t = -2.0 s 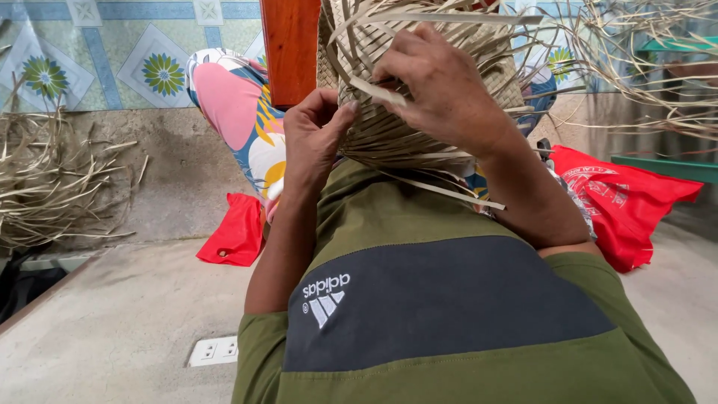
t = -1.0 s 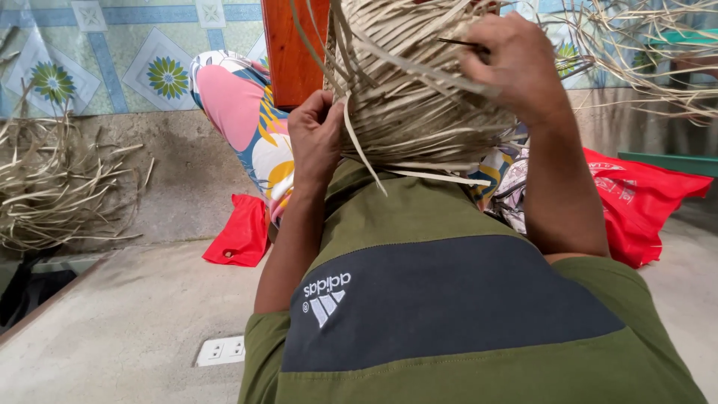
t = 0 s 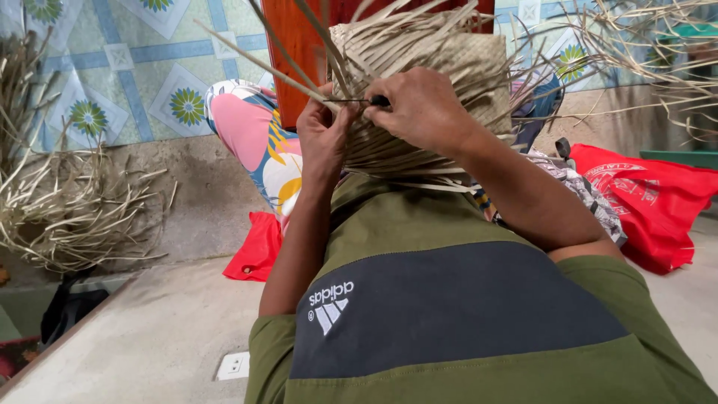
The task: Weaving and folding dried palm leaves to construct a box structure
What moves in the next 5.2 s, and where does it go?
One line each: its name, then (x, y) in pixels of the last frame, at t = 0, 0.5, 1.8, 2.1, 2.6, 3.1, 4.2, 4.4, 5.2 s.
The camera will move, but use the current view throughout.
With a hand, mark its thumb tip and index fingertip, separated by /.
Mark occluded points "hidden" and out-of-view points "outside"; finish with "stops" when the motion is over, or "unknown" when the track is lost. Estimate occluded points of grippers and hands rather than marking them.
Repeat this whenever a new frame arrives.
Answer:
woven palm leaf box: (421, 94) (407, 97) (393, 110) (387, 104) (400, 91) (403, 89) (409, 96) stops
small black-handled metal weaving tool: (368, 101) (365, 104) (414, 63) (407, 75) (395, 99) (393, 100) (356, 121) stops
left hand: (353, 109)/(345, 85) (342, 113)/(347, 108) (290, 65)/(319, 71) (312, 144)/(312, 116) (327, 127)/(338, 115) (328, 128)/(339, 123) (297, 130)/(300, 125) (278, 124)/(287, 121) (286, 131)/(275, 98)
right hand: (375, 109)/(376, 99) (365, 110)/(367, 117) (410, 67)/(409, 53) (461, 27)/outside (386, 106)/(370, 102) (387, 107)/(371, 101) (374, 117)/(369, 107) (372, 117)/(370, 109) (366, 137)/(345, 141)

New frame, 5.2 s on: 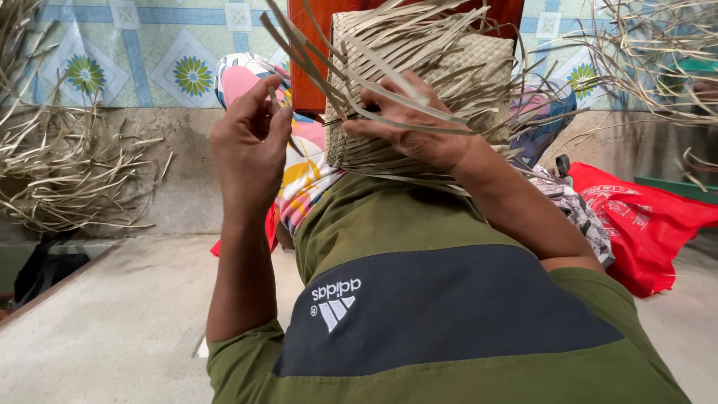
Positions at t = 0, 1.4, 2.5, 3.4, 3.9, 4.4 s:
left hand: (288, 112)/(279, 76) (317, 134)/(321, 129) (340, 120)/(342, 120) (353, 137)/(352, 110) (345, 134)/(345, 114) (341, 126)/(344, 116)
right hand: (370, 128)/(348, 130) (377, 115)/(352, 123) (389, 117)/(373, 107) (425, 95)/(397, 92) (499, 53)/(472, 41) (480, 80)/(462, 82)

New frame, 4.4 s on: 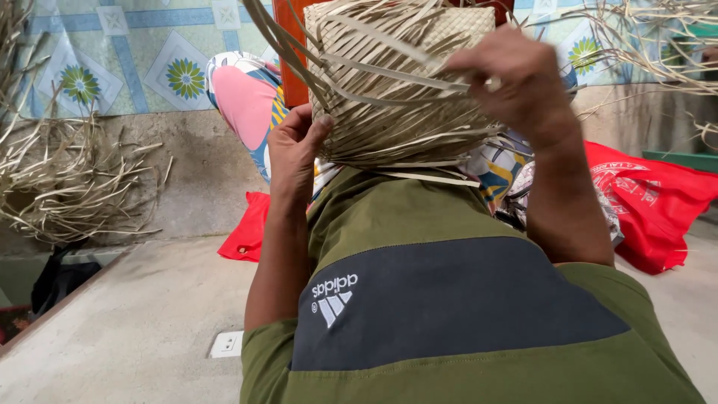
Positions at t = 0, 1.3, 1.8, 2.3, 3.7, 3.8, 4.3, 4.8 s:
small black-handled metal weaving tool: hidden (343, 111) (356, 95) (390, 71) (404, 86) (404, 83) (366, 103) hidden
left hand: (326, 123)/(328, 113) (335, 123)/(339, 118) (328, 115)/(333, 121) (331, 115)/(334, 123) (329, 118)/(340, 113) (330, 117)/(342, 112) (328, 119)/(342, 108) (342, 119)/(330, 116)
right hand: (465, 67)/(448, 70) (369, 96)/(360, 90) (379, 96)/(368, 87) (380, 75)/(400, 69) (405, 80)/(402, 88) (391, 78)/(401, 86) (377, 98)/(370, 94) (366, 100)/(359, 88)

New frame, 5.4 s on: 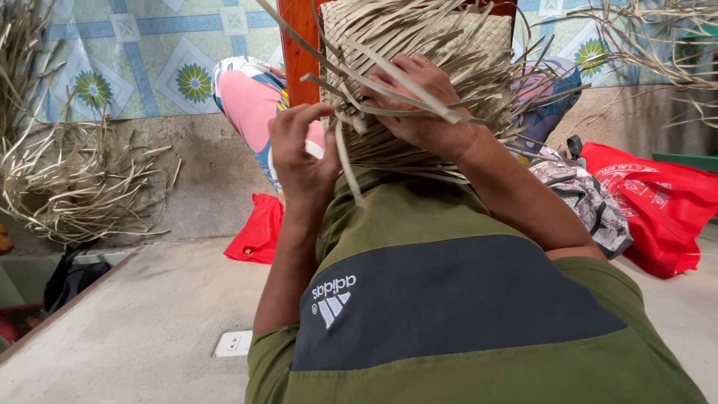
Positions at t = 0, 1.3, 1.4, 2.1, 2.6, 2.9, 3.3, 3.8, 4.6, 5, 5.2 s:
small black-handled metal weaving tool: hidden (353, 106) (354, 106) (354, 107) (354, 108) (386, 92) (422, 74) (471, 49) (507, 67) (401, 53) (389, 76)
left hand: (332, 130)/(329, 112) (317, 141)/(323, 126) (318, 142)/(324, 125) (317, 137)/(324, 125) (329, 119)/(329, 120) (334, 110)/(338, 110) (340, 112)/(344, 112) (332, 114)/(336, 112) (345, 121)/(335, 116) (341, 125)/(327, 119) (311, 109)/(310, 100)
right hand: (369, 97)/(370, 87) (372, 103)/(372, 90) (372, 104)/(372, 92) (372, 102)/(369, 88) (369, 105)/(368, 92) (373, 105)/(374, 94) (394, 103)/(391, 88) (477, 53)/(478, 48) (505, 37)/(502, 34) (381, 57)/(376, 49) (376, 84)/(370, 80)

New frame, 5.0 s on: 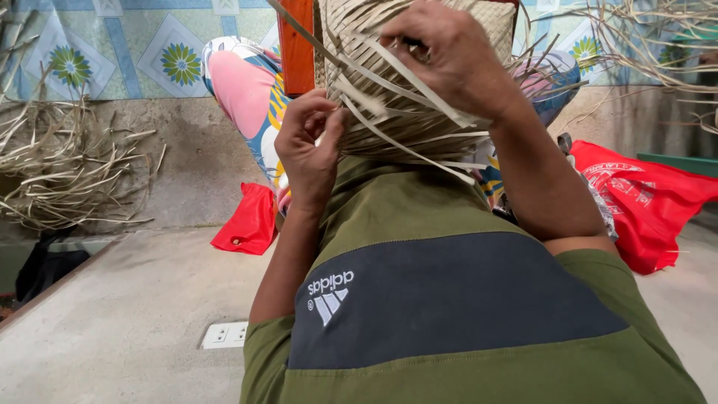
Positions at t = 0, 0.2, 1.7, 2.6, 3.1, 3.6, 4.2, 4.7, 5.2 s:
small black-handled metal weaving tool: (411, 45) (397, 69) (359, 124) (372, 94) (394, 80) (396, 72) (411, 46) (426, 39) (426, 45)
left hand: (346, 118)/(332, 112) (316, 100)/(314, 91) (324, 126)/(320, 135) (334, 123)/(329, 120) (332, 108)/(326, 113) (326, 104)/(329, 112) (334, 99)/(337, 97) (323, 98)/(338, 97) (341, 104)/(343, 104)
right hand: (390, 49)/(385, 40) (384, 77)/(377, 72) (362, 118)/(360, 116) (376, 90)/(373, 86) (384, 84)/(386, 76) (385, 72)/(387, 75) (393, 52)/(398, 50) (406, 48)/(414, 49) (414, 46)/(421, 50)

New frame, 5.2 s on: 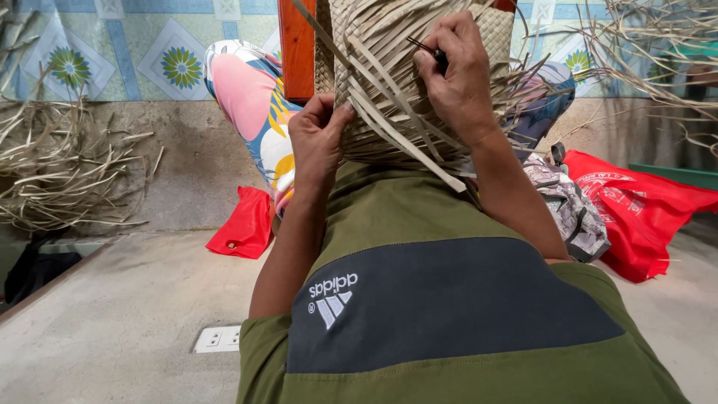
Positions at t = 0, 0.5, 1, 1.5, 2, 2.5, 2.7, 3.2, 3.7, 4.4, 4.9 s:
small black-handled metal weaving tool: (432, 53) (422, 80) (422, 85) (422, 90) (402, 97) (384, 103) (376, 106) (371, 106) (365, 107) hidden hidden
left hand: (347, 108)/(349, 109) (363, 51)/(334, 53) (336, 48)/(345, 63) (337, 117)/(344, 100) (342, 116)/(345, 95) (346, 109)/(359, 94) (340, 122)/(341, 80) (350, 117)/(347, 106) (345, 133)/(336, 105) (295, 134)/(290, 120) (307, 156)/(309, 134)
right hand: (420, 53)/(427, 57) (411, 80)/(416, 76) (525, 34)/(545, 25) (411, 92)/(409, 91) (398, 83)/(411, 84) (391, 95)/(387, 91) (386, 94)/(386, 87) (370, 97)/(378, 85) (374, 100)/(384, 89) (372, 97)/(380, 93) (356, 99)/(383, 96)

